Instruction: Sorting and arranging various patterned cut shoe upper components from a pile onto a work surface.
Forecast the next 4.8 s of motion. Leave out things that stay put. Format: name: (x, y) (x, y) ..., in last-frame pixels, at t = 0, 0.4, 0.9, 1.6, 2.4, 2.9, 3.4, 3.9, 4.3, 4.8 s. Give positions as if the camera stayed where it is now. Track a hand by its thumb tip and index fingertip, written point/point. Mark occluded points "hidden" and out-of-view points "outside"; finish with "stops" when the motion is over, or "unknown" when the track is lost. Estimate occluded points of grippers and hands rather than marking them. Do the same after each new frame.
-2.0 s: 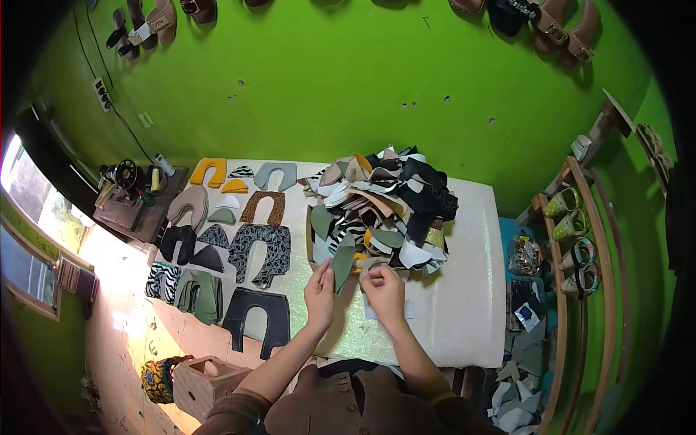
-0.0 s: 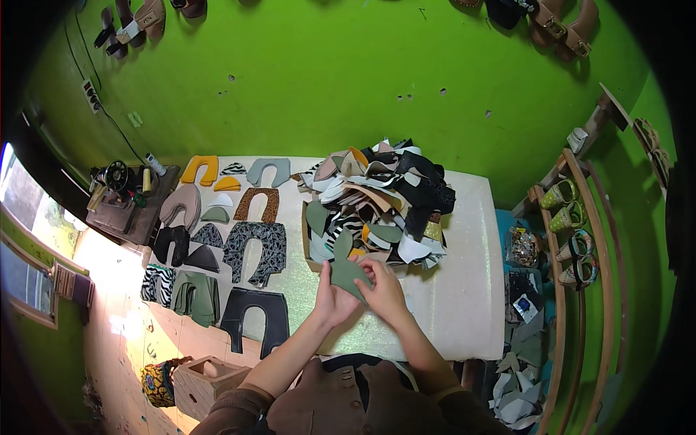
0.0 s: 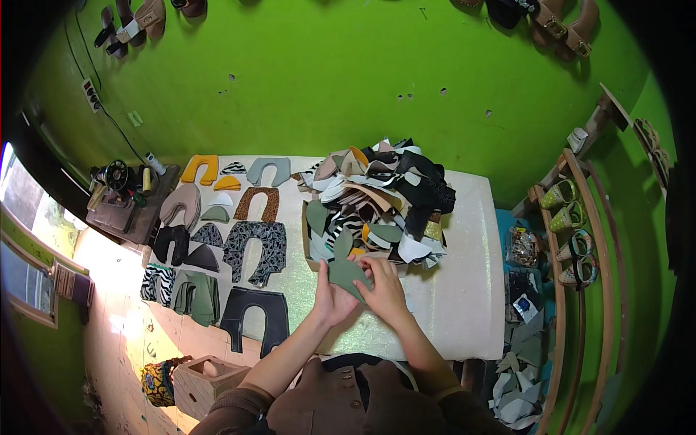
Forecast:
bunch of green half-moon pieces: (348, 277) (352, 288) (350, 297) (344, 298) (339, 293) (323, 298) (304, 293) (289, 295) (283, 297) (275, 302)
left hand: (319, 260)/(357, 254) (321, 261)/(358, 259) (323, 261)/(357, 261) (317, 261)/(354, 265) (304, 265)/(345, 265) (296, 274)/(326, 277) (285, 280)/(303, 276) (267, 276)/(285, 276) (264, 276)/(279, 278) (260, 278)/(278, 281)
right hand: (358, 281)/(362, 264) (353, 283)/(353, 267) (347, 293)/(347, 272) (349, 292)/(353, 285) (356, 273)/(351, 264) (327, 293)/(331, 282) (313, 285)/(316, 282) (297, 282)/(302, 278) (284, 287)/(287, 278) (278, 289)/(279, 284)

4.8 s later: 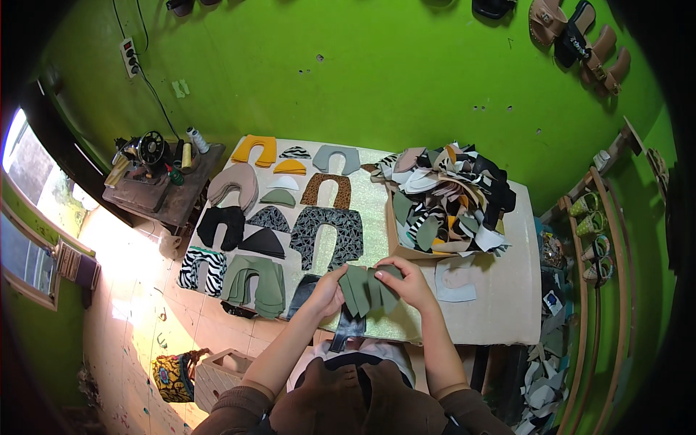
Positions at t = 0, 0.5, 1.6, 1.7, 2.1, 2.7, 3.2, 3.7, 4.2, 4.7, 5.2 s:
bunch of green half-moon pieces: (365, 289) (364, 291) (355, 289) (359, 299) (340, 306) (277, 221) (280, 198) stops
left hand: (344, 265)/(363, 268) (345, 266)/(362, 270) (343, 270)/(364, 270) (347, 277)/(363, 275) (325, 285)/(333, 282) (265, 222)/(265, 215) (274, 200)/(276, 189) (280, 213)/(286, 193) (281, 218)/(284, 193) (278, 229)/(283, 204) (342, 294)/(345, 274)
right hand: (377, 275)/(376, 270) (372, 265)/(366, 259) (362, 283)/(361, 274) (364, 286)/(365, 272) (345, 294)/(344, 280) (294, 225)/(294, 222) (299, 207)/(303, 202) (291, 215)/(297, 195) (285, 215)/(288, 192) (288, 223)/(291, 205) (349, 286)/(350, 279)

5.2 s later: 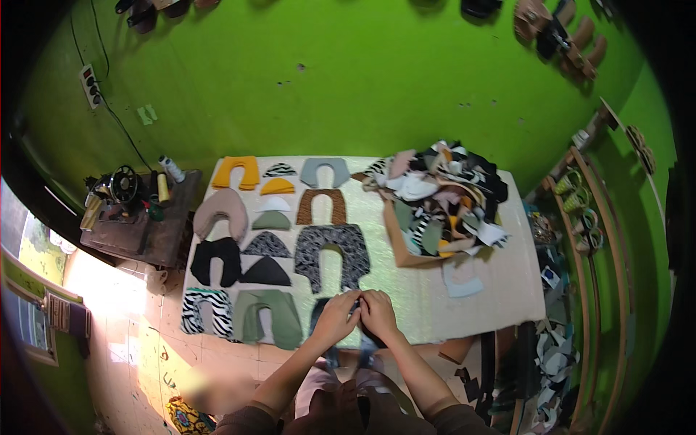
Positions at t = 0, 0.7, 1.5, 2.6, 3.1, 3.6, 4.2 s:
green half-moon piece: (403, 214) (403, 214) (398, 214) (405, 258) (406, 278) (403, 280) (396, 283)
left hand: (359, 311)/(358, 290) (397, 321)/(393, 302) (401, 241)/(394, 227) (393, 252)/(396, 252) (391, 266)/(403, 265) (378, 266)/(399, 271) (381, 273)/(396, 275)
right hand: (363, 301)/(362, 294) (396, 312)/(392, 304) (403, 222)/(405, 213) (422, 251)/(425, 246) (418, 265)/(420, 255) (420, 263)/(417, 262) (412, 269)/(411, 264)

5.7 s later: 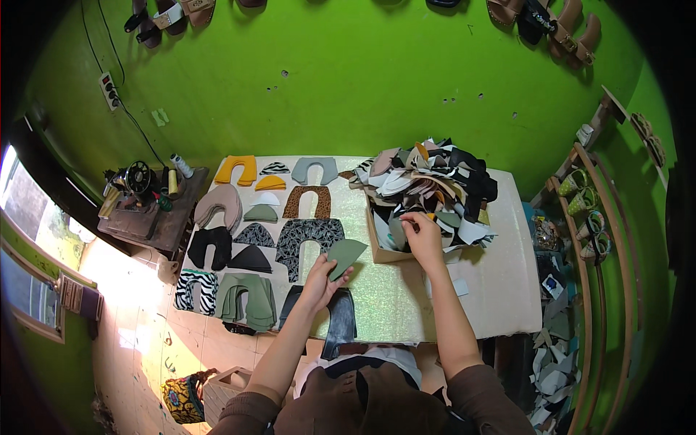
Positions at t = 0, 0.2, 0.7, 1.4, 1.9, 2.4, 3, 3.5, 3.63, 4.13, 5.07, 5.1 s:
green half-moon piece: (345, 257) (349, 256) (376, 268) (408, 261) (406, 275) (425, 288) (397, 306) (313, 281) (295, 271) (276, 235) hidden hidden
green half-moon piece: (398, 232) (377, 242) (383, 260) (411, 256) (408, 274) hidden hidden hidden hidden hidden hidden hidden
green half-moon piece: (448, 220) (448, 220) (448, 220) (444, 220) (433, 256) (432, 283) (399, 303) (310, 279) (292, 268) (273, 232) (260, 210) (260, 210)
left hand: (333, 260)/(339, 254) (341, 258)/(349, 250) (375, 266)/(380, 258) (394, 258)/(402, 253) (395, 265)/(408, 265) (410, 277)/(418, 277) (390, 304)/(391, 300) (302, 287)/(305, 287) (279, 274)/(283, 273) (258, 239)/(261, 238) (247, 227)/(245, 223) (248, 233)/(246, 229)
right hand: (405, 224)/(403, 219) (398, 231)/(394, 225) (405, 251)/(400, 246) (448, 224)/(446, 214) (451, 251)/(444, 252) (445, 273)/(439, 279) (409, 306)/(400, 297) (328, 279)/(325, 272) (311, 271)/(309, 264) (291, 236)/(291, 229) (285, 235)/(285, 222) (286, 244)/(286, 230)

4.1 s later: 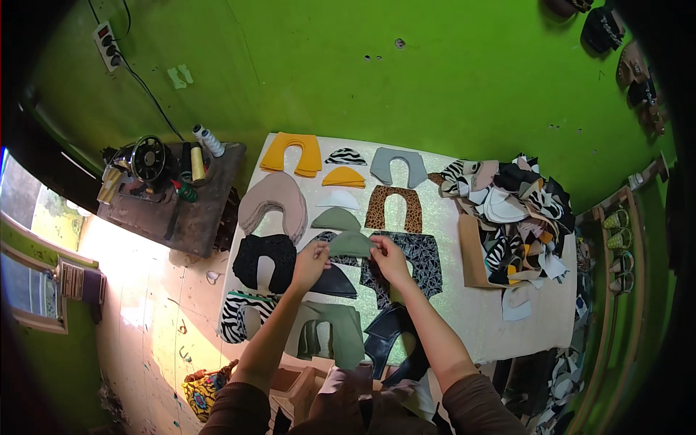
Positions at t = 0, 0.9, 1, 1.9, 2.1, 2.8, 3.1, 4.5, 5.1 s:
green half-moon piece: (351, 244) (337, 217) stops
zebra U-shaped upper with pale backing: (515, 304) (515, 304) (515, 304) (515, 304) (515, 304) (515, 304) (515, 304) (515, 302) (525, 315)
left hand: (328, 250)/(329, 247) (320, 239)/(315, 232) (323, 249)/(318, 241) (397, 328)/(390, 300) (394, 326)/(384, 302) (389, 324)/(393, 304) (391, 326)/(393, 305) (499, 316)/(501, 306) (512, 309)/(507, 301)
right hand: (371, 249)/(370, 239) (369, 251)/(369, 235) (372, 262)/(372, 245) (412, 338)/(427, 314) (414, 334)/(423, 311) (414, 322)/(425, 303) (413, 325)/(425, 306) (500, 306)/(504, 298) (526, 306)/(519, 306)

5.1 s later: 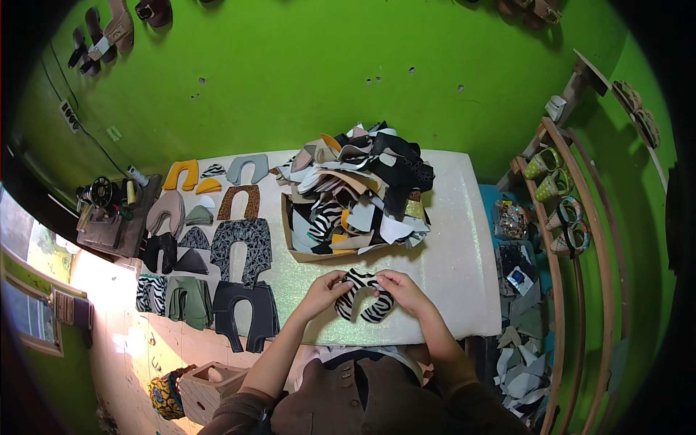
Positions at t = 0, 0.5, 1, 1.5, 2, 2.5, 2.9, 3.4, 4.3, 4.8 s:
zebra U-shaped upper with pale backing: (363, 289) (336, 299) (265, 243) (253, 232) (257, 225) (293, 250) (294, 261) (298, 272) (211, 273) (192, 286)
zebra U-shaped upper with green edge: (325, 220) (325, 220) (322, 218) (324, 213) (320, 197) (310, 215) (313, 227) (316, 243) (236, 262) (220, 278)
left hand: (351, 283)/(351, 275) (323, 297)/(327, 292) (265, 248)/(268, 246) (252, 225)/(257, 220) (242, 212)/(266, 215) (277, 220)/(294, 219) (303, 238)/(307, 238) (309, 255)/(314, 254) (206, 270)/(211, 266) (196, 300)/(201, 289)
right hand: (378, 281)/(371, 282) (354, 290)/(352, 287) (323, 232)/(319, 223) (325, 224)/(324, 222) (335, 204)/(330, 194) (331, 214)/(328, 208) (332, 231)/(341, 189) (329, 248)/(326, 229) (244, 273)/(243, 268) (223, 297)/(219, 289)

